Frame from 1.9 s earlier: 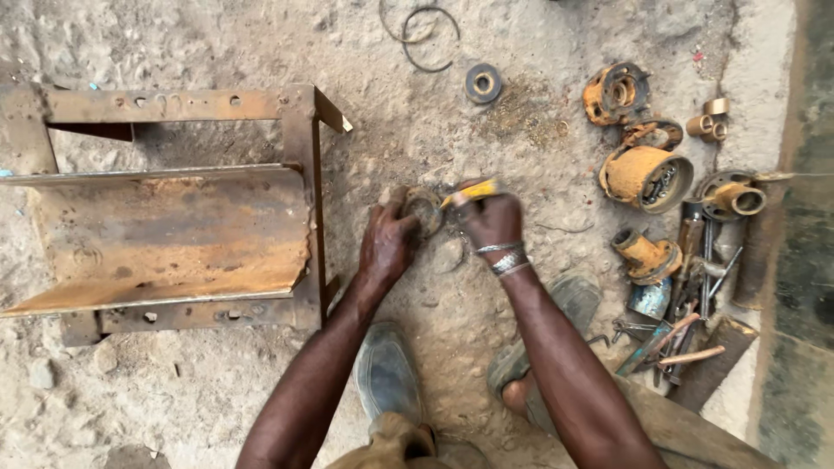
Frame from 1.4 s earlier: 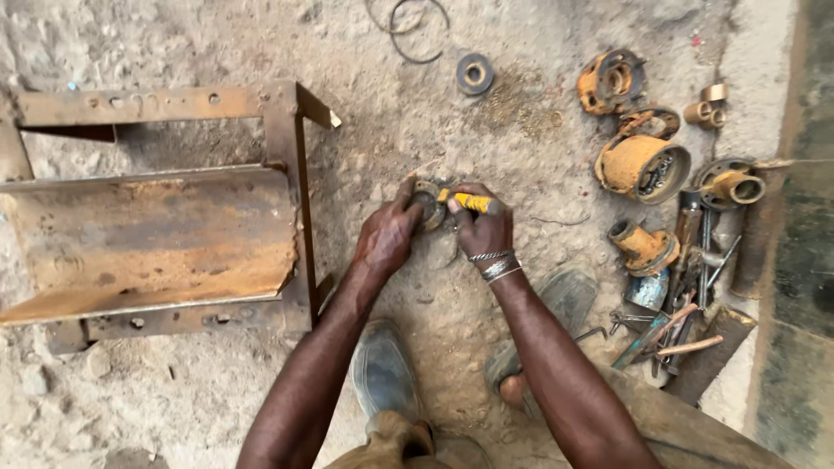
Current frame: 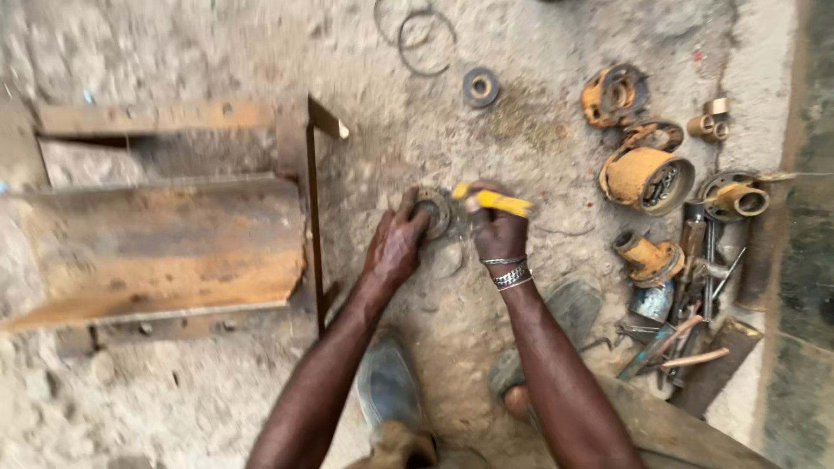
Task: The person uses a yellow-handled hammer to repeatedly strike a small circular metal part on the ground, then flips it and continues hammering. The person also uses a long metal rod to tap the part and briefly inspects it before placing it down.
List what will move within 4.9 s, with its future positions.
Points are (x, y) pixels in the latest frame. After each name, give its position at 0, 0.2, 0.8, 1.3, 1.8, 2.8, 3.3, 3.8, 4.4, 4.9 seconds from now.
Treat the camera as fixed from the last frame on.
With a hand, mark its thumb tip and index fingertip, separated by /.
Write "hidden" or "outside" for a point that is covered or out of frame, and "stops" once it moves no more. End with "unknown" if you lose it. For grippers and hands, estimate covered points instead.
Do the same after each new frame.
yellow flat scraper blade: (491, 201) (473, 205) (491, 215) (485, 212) (481, 202) (471, 212) (470, 213) (479, 213) (465, 210) (467, 214)
dark metal ring flange with bolt holes: (431, 214) (429, 212) (425, 192) (421, 215) stops
left hand: (409, 236)/(428, 212) (415, 232)/(425, 217) (411, 299)/(418, 280) (431, 258)/(414, 224) (425, 238)/(422, 228) (409, 229)/(411, 234) (424, 242)/(421, 223) (410, 238)/(414, 225) (403, 231)/(423, 217) (424, 238)/(411, 176)
right hand: (465, 200)/(468, 188) (454, 205)/(455, 196) (465, 217)/(470, 210) (475, 208)/(478, 199) (475, 198)/(478, 194) (466, 202)/(471, 199) (467, 214)/(463, 211) (470, 205)/(473, 198) (455, 212)/(460, 205) (456, 214)/(463, 207)

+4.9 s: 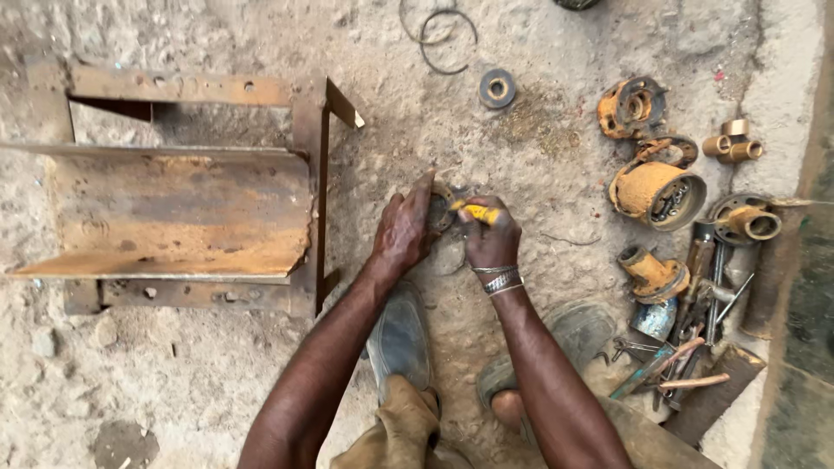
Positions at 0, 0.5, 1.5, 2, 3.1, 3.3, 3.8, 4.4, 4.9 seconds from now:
yellow flat scraper blade: (478, 211) (484, 208) (502, 209) (492, 216) (492, 208) (476, 211) stops
left hand: (434, 233)/(426, 170) (419, 232)/(429, 171) (410, 225)/(432, 163) (414, 208)/(423, 163) (435, 238)/(435, 183) stops
right hand: (468, 210)/(474, 205) (474, 202)/(480, 196) (484, 202)/(486, 193) (478, 220)/(477, 211) (477, 204)/(483, 200) (472, 212)/(480, 205) stops

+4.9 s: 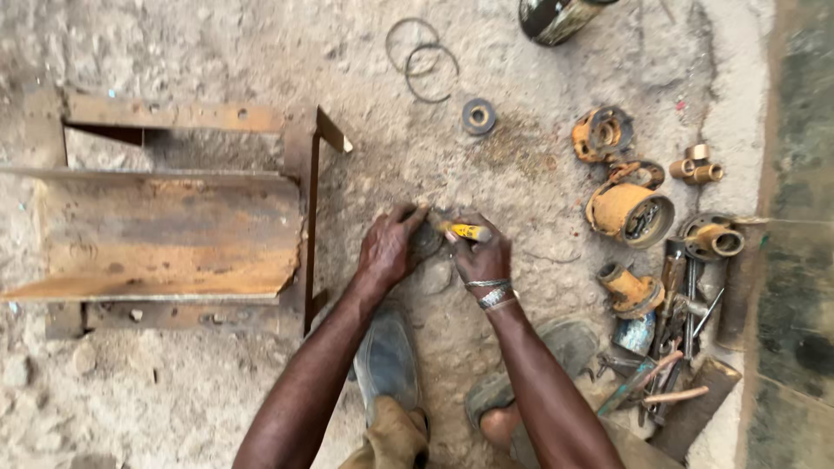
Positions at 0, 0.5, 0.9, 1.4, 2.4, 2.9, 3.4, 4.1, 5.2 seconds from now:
yellow flat scraper blade: (464, 231) (466, 237) (481, 227) (490, 227) (485, 234) (486, 227) (481, 226) (457, 237) (477, 239)
left hand: (420, 258)/(426, 207) (412, 249)/(431, 208) (414, 245)/(408, 199) (428, 248)/(410, 199) (418, 254)/(421, 208) (410, 248)/(421, 204) (411, 257)/(421, 210) (395, 254)/(423, 207) (403, 255)/(411, 211)
right hand: (456, 234)/(460, 224) (458, 238)/(457, 227) (465, 230)/(468, 220) (485, 226)/(495, 215) (467, 230)/(474, 218) (468, 225)/(475, 215) (462, 223)/(466, 216) (458, 241)/(451, 221) (473, 236)/(479, 227)

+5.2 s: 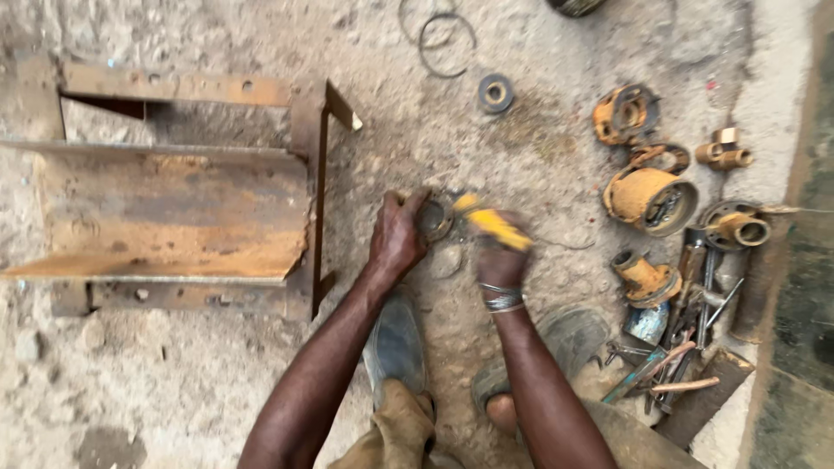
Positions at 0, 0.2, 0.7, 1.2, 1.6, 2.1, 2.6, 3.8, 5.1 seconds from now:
yellow flat scraper blade: (493, 223) (510, 216) (501, 212) (497, 204) (473, 213) (518, 218) (480, 206) (506, 205) (496, 211)
left hand: (415, 238)/(425, 193) (422, 240)/(424, 191) (418, 241)/(426, 189) (409, 234)/(423, 188) (403, 235)/(423, 188) (436, 242)/(417, 187) (439, 240)/(422, 181) (424, 243)/(426, 189) (441, 243)/(418, 182)
right hand: (489, 219)/(495, 211) (492, 215)/(504, 209) (481, 208)/(490, 201) (471, 203)/(478, 197) (454, 213)/(466, 203) (498, 216)/(508, 208) (467, 207)/(472, 202) (481, 195)/(488, 190) (501, 214)/(512, 206)

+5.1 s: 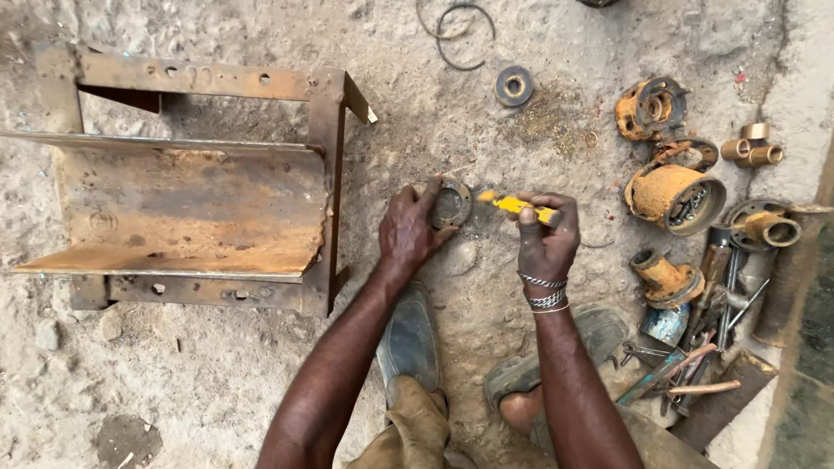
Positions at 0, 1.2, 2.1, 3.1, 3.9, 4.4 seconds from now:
yellow flat scraper blade: (517, 207) (521, 190) (482, 205) (499, 203) (521, 220) (503, 214)
right hand: (523, 211)/(534, 203) (526, 202)/(531, 192) (482, 216)/(491, 205) (491, 212)/(498, 206) (507, 223)/(522, 213) (487, 210)/(496, 201)

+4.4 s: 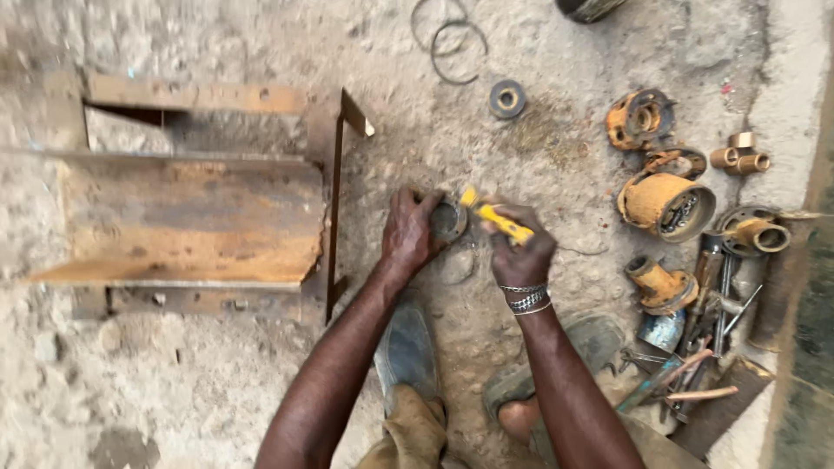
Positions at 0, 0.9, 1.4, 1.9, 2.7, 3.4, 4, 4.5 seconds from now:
yellow flat scraper blade: (496, 218) (492, 198) (508, 194) (500, 231) (709, 142) (596, 245) (558, 202) (580, 205)
dark metal ring flange with bolt holes: (444, 219) (444, 215) (445, 210) (447, 223) (410, 132) stops
rusty ring flange with peeling gasket: (674, 163) (674, 163) (674, 163) (674, 163) (682, 162) (606, 214) (466, 257) (447, 253)
left hand: (443, 237)/(441, 187) (442, 244)/(428, 186) (444, 242)/(431, 184) (446, 241)/(432, 193) (430, 274)/(413, 240) (501, 293)/(496, 243) (452, 244)/(463, 227) (457, 241)/(448, 212)
right hand: (481, 214)/(489, 204) (475, 199)/(487, 187) (487, 191)/(497, 181) (470, 228)/(473, 226) (692, 172)/(705, 147) (592, 220)/(581, 227) (539, 224)/(543, 188) (467, 277)/(461, 274)

